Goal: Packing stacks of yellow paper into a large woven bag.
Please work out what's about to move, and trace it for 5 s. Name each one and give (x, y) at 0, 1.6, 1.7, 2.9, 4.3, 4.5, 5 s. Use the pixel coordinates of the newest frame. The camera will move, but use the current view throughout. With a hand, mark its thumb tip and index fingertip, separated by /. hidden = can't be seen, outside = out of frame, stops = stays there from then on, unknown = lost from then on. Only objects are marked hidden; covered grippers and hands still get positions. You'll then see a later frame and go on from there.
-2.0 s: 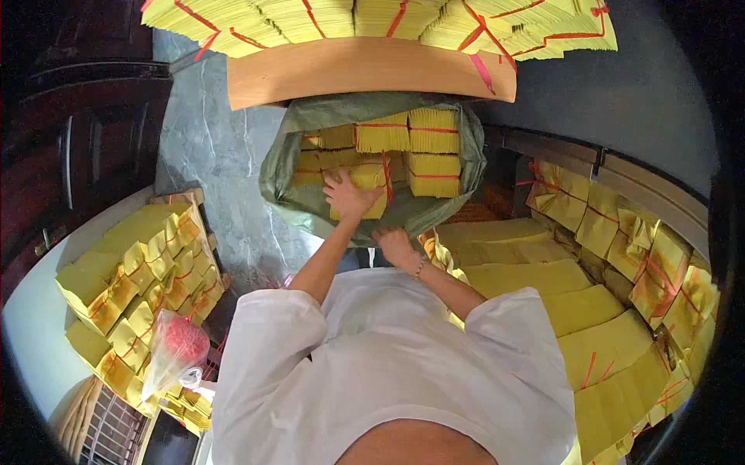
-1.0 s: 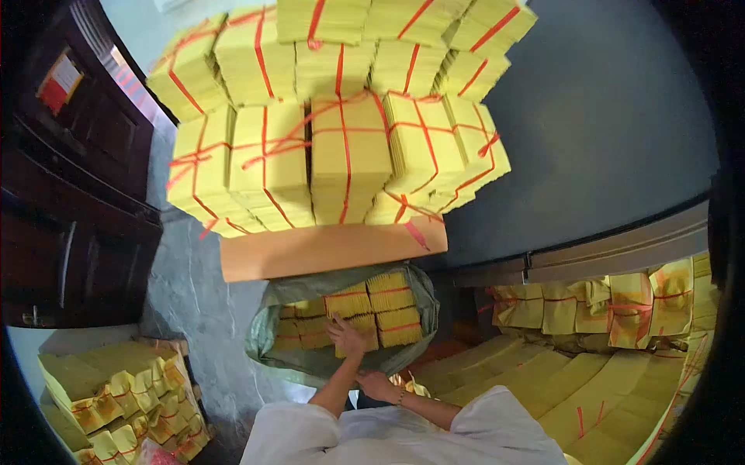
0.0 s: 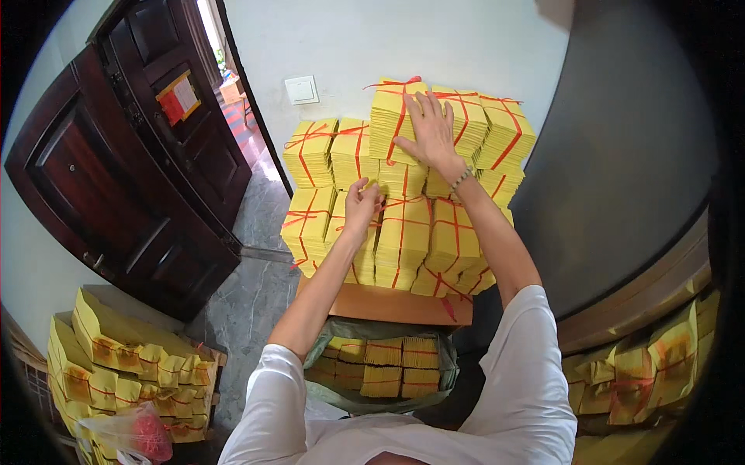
green woven bag: (380, 366) (380, 366) (380, 366) (380, 366) (350, 358) stops
yellow paper bundle with red ribbon: (396, 120) (380, 329) (376, 339) (340, 369) hidden hidden hidden
left hand: (377, 186)/(367, 179) (321, 364)/(333, 342) (323, 372)/(334, 353) (353, 363)/(324, 344) (302, 355)/(301, 345) (305, 353)/(302, 344) (312, 347)/(309, 339)
right hand: (403, 134)/(410, 99) (360, 361)/(386, 327) (359, 368)/(382, 336) (361, 367)/(359, 369) (329, 358)/(340, 354) (326, 358)/(338, 353) (317, 358)/(331, 351)

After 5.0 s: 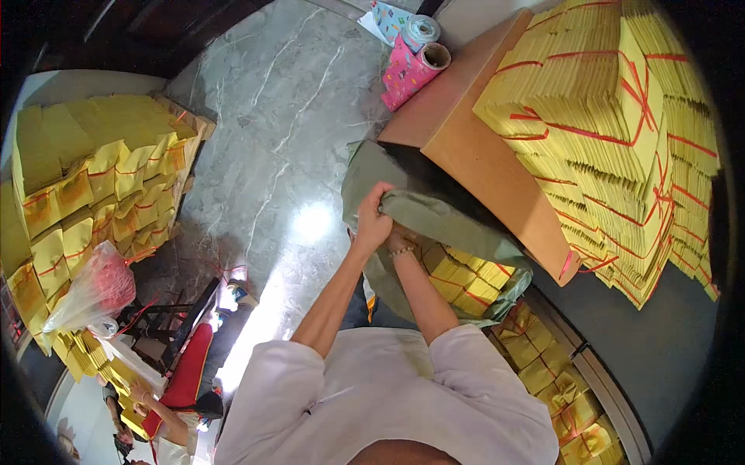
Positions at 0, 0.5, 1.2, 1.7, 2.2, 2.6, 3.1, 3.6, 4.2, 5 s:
green woven bag: (433, 230) (419, 229) (421, 222) (436, 226) (424, 224) (434, 231) (441, 237) (449, 249) (436, 240) (436, 240)
yellow paper bundle with red ribbon: hidden hidden hidden hidden hidden hidden (381, 223) (408, 211) stops
left hand: (393, 204)/(393, 189) (392, 223)/(391, 197) (336, 232)/(344, 230) (355, 195)/(370, 197) (351, 199)/(349, 191) (405, 235)/(387, 190) (382, 194)/(388, 181) (395, 184)/(396, 161) (539, 262)/(555, 231) unknown
right hand: (376, 203)/(394, 193) (393, 220)/(413, 205) (368, 246)/(374, 242) (376, 279)/(378, 268) (353, 261)/(360, 257) (398, 243)/(409, 224) (385, 209)/(393, 203) (405, 204)/(419, 193) (598, 284)/(598, 279) unknown

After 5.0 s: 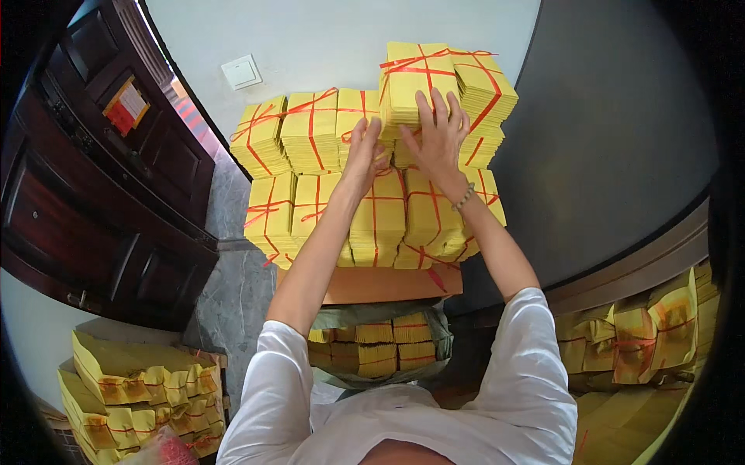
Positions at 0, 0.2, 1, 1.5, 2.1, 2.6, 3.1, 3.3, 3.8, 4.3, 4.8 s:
yellow paper bundle with red ribbon: (419, 86) (423, 88) (358, 214) (343, 321) (339, 367) (305, 368) (319, 363) (324, 360) (318, 363) (305, 360) (318, 359)
left hand: (377, 120)/(368, 123) (404, 112)/(374, 105) (313, 217)/(344, 201) (313, 311)/(331, 301) (338, 372)/(347, 364) (302, 374)/(324, 361) (320, 365)/(342, 358) (323, 367)/(333, 377) (306, 389)/(299, 385) (302, 385)/(296, 374) (304, 386)/(299, 376)
right hand: (407, 128)/(422, 97) (415, 142)/(431, 112) (387, 267)/(420, 204) (359, 347)/(377, 285) (352, 357)/(357, 348) (325, 345)/(337, 343) (340, 352)/(354, 349) (346, 351)/(373, 341) (336, 360)/(374, 340) (317, 357)/(350, 346) (331, 362)/(351, 350)

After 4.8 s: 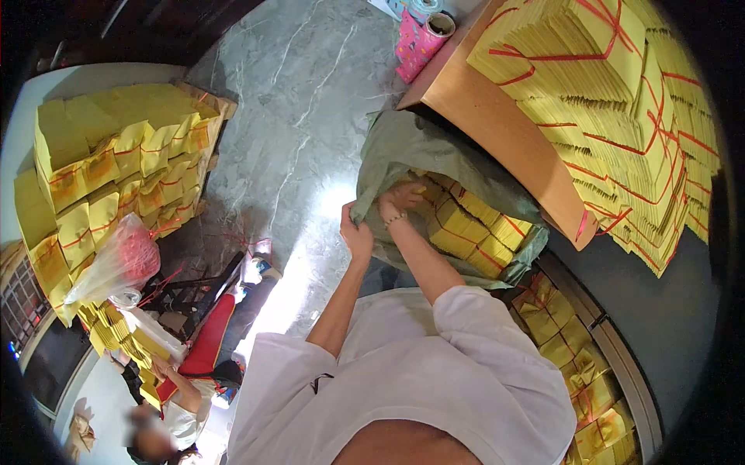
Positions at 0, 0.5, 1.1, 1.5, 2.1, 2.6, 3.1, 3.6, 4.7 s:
yellow paper bundle with red ribbon: (402, 195) (401, 189) (399, 186) (365, 183) (398, 190) stops
left hand: (359, 219)/(359, 203) (363, 192)/(357, 184) (383, 204)/(373, 184) (392, 194)/(406, 183) (428, 203)/(434, 191) (629, 229)/(640, 228) unknown
right hand: (389, 184)/(422, 186) (434, 190)/(418, 187) (415, 183)/(413, 181) (431, 195)/(429, 189) (447, 224)/(448, 214) unknown

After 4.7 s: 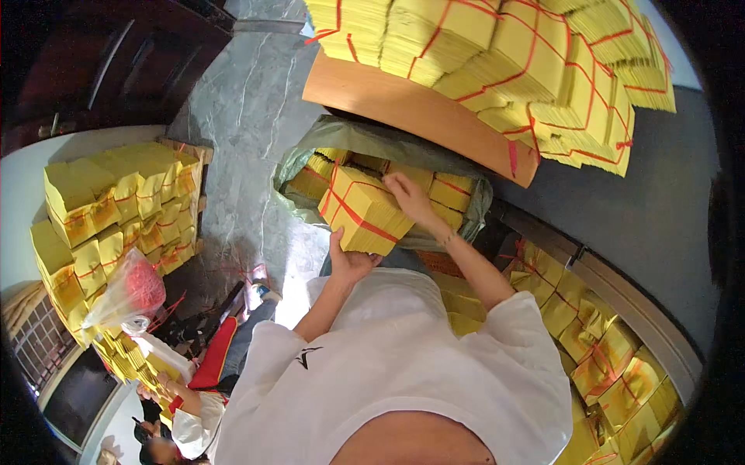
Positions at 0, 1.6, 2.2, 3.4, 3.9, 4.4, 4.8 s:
yellow paper bundle with red ribbon: (365, 210) (358, 171) (365, 163) (376, 167) (377, 169) (381, 173) (386, 165)
left hand: (340, 229)/(364, 221) (335, 163)/(363, 167) (336, 158)/(365, 158) (344, 167)/(367, 162) (350, 165)/(373, 160) (341, 164)/(368, 160) (336, 155)/(367, 151)
right hand: (387, 184)/(386, 181) (402, 136)/(406, 134) (407, 164)/(405, 158) unknown

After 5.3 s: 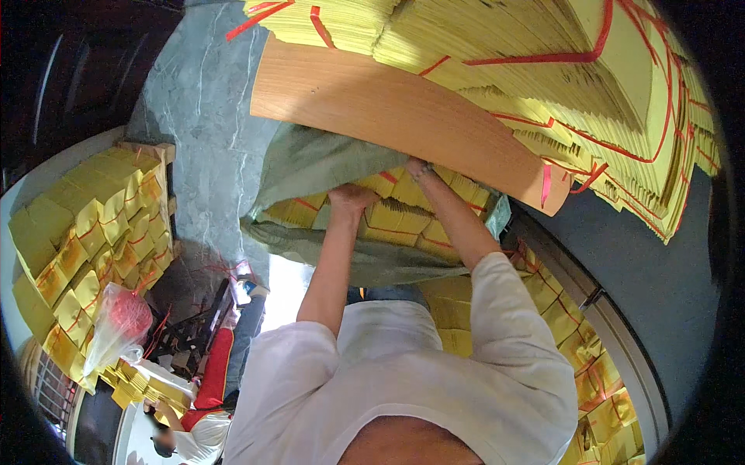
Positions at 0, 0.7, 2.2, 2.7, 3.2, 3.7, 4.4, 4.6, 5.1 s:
green woven bag: hidden (372, 208) (372, 196) (385, 189) stops
yellow paper bundle with red ribbon: (296, 210) (296, 210) (301, 191) (287, 185) (313, 220) hidden hidden hidden hidden
yellow paper bundle with red ribbon: (378, 183) (368, 176) hidden (365, 160) stops
left hand: (323, 159)/(358, 148) (328, 161)/(317, 152) (323, 154)/(320, 138) (338, 165)/(334, 141) (425, 219)/(430, 196) (663, 195)/(683, 179) (651, 203)/(672, 198) (649, 201)/(669, 195) (665, 202)/(683, 181)

